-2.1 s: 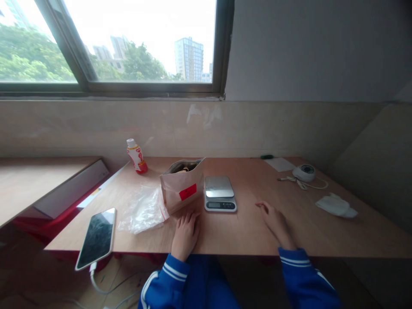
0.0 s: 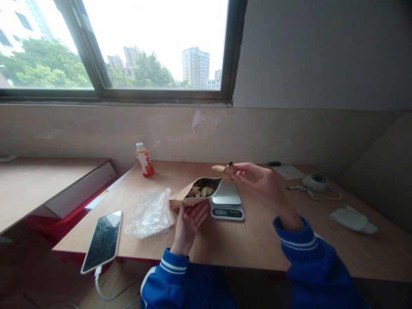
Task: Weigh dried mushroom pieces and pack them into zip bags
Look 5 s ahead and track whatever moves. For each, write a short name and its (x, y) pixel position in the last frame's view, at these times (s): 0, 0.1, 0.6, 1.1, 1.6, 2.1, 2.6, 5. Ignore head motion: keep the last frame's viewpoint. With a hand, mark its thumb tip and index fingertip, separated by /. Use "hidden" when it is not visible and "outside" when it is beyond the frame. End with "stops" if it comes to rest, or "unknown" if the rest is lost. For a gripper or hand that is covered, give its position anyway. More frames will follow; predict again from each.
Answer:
brown kraft paper pouch: (195, 192) (196, 192) (195, 195) (196, 197) (194, 196) (193, 195) (194, 191) (191, 185)
dried mushroom pieces: (225, 169) (238, 163) (228, 192) stops
left hand: (183, 201)/(198, 198) (184, 201)/(198, 198) (185, 204)/(197, 200) (191, 209)/(198, 203) (187, 206)/(194, 199) (187, 204)/(193, 199) (185, 200)/(192, 197) (170, 198)/(178, 191)
right hand: (231, 175)/(228, 168) (241, 170)/(241, 165) (234, 182)/(226, 181) (207, 205)/(194, 200) (206, 206)/(200, 204) (226, 192)/(224, 192) (223, 194)/(226, 195) (260, 210)/(254, 207)

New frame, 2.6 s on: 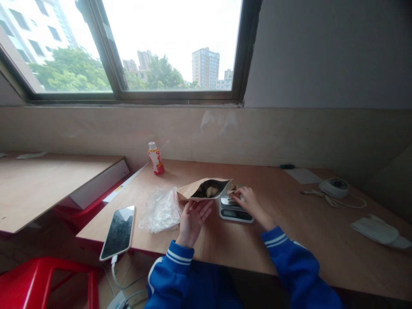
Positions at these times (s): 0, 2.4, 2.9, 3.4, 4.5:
brown kraft paper pouch: (203, 191) (199, 185) (196, 182) stops
left hand: (194, 199)/(201, 196) (179, 197)/(187, 190) (186, 192)/(179, 189) (191, 202)/(191, 194) (231, 225)/(233, 207)
right hand: (232, 194)/(235, 196) (271, 213)/(264, 210) (266, 215)/(259, 215) (266, 215)/(259, 215) (232, 220)/(230, 221)

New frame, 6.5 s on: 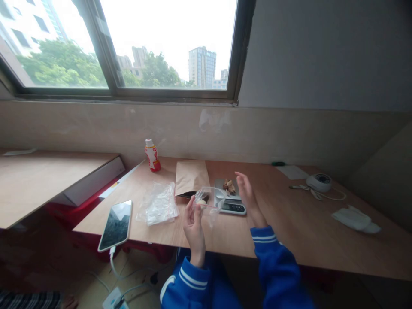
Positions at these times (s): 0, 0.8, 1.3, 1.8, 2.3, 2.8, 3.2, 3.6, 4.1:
clear zip bag with red seal: (210, 204) (211, 205) (209, 206) (209, 205) (207, 203) (220, 204) (223, 215) (225, 226) (221, 228)
dried mushroom pieces: (229, 186) (231, 183) (226, 187) (264, 178) (203, 200) (219, 204) (221, 219) (224, 228) (224, 230)
left hand: (198, 206)/(193, 197) (198, 206)/(192, 198) (196, 207)/(191, 198) (197, 207)/(191, 199) (197, 207)/(191, 199) (202, 207)/(193, 194) (204, 202)/(203, 202) (199, 207)/(199, 208) (191, 208)/(195, 211)
right hand: (236, 181)/(233, 174) (248, 182)/(247, 176) (225, 188)/(223, 183) (265, 180)/(266, 174) (237, 201)/(235, 190) (239, 205)/(238, 197) (243, 203)/(238, 199) (245, 210)/(240, 194) (226, 231)/(223, 215)

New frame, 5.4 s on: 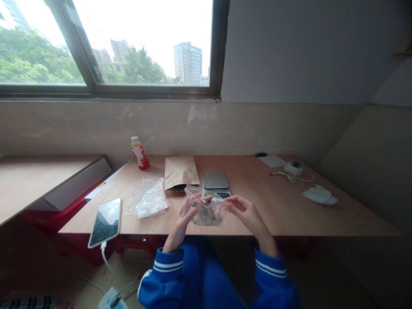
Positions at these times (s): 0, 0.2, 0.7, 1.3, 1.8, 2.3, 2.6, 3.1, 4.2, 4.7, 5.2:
clear zip bag with red seal: (207, 210) (205, 210) (199, 209) (198, 213) (202, 212) (195, 212) (200, 215) (194, 206) (210, 208) (210, 207) (207, 209)
dried mushroom pieces: (207, 214) (206, 211) (199, 213) (198, 215) (202, 214) (196, 215) (202, 219) (198, 209) (214, 212) (213, 211) (209, 212)
left hand: (198, 206)/(200, 196) (206, 209)/(202, 196) (198, 206)/(195, 197) (197, 212)/(195, 202) (202, 212)/(201, 204) (193, 208)/(191, 199) (197, 212)/(197, 206) (187, 203)/(186, 194) (189, 196)/(192, 196) (189, 197)/(191, 195) (183, 197)/(183, 200)
right hand: (225, 204)/(223, 202) (224, 201)/(223, 200) (223, 205)/(222, 196) (227, 197)/(224, 197) (223, 195)/(223, 201) (214, 204)/(212, 200) (220, 208)/(219, 209) (240, 193)/(232, 189) (232, 191)/(226, 189) (232, 193)/(226, 194) (227, 195)/(224, 196)

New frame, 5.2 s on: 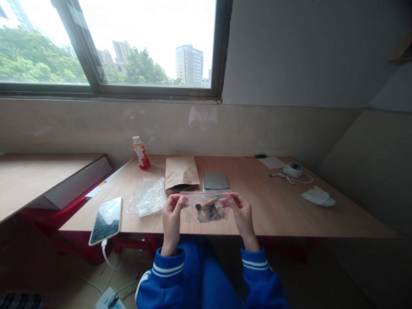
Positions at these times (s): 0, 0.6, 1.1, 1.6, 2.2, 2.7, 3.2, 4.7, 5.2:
left hand: (184, 196)/(184, 199) (187, 197)/(187, 197) (187, 198)/(187, 199) (188, 198)/(189, 197) (188, 201)/(187, 201) (193, 198)/(192, 202) (192, 201)/(190, 202) (200, 202)/(200, 201) (201, 202)/(199, 201)
right hand: (227, 195)/(224, 195) (233, 195)/(230, 198) (236, 195)/(233, 199) (237, 193)/(233, 196) (237, 194)/(233, 195) (232, 193)/(229, 192) (233, 196)/(232, 196) (222, 200)/(220, 199) (223, 199)/(221, 201)

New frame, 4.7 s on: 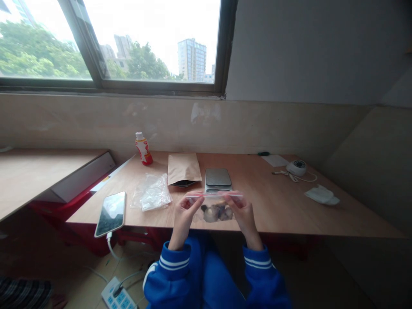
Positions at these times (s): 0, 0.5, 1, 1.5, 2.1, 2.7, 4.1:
clear zip bag with red seal: (214, 208) (214, 208) (214, 208) (213, 208) (214, 210) (213, 210) (251, 201)
dried mushroom pieces: (216, 212) (216, 211) (215, 210) (214, 210) (215, 213) (214, 213) (254, 203)
left hand: (203, 198)/(202, 197) (203, 198)/(202, 197) (207, 198)/(206, 196) (206, 198)/(205, 196) (208, 199)/(210, 198) (209, 199)/(211, 199) (191, 195)/(191, 187)
right hand: (225, 196)/(223, 195) (226, 196)/(224, 198) (219, 199)/(218, 200) (219, 198)/(217, 197) (220, 199)/(218, 199) (218, 199)/(217, 200) (258, 183)/(268, 183)

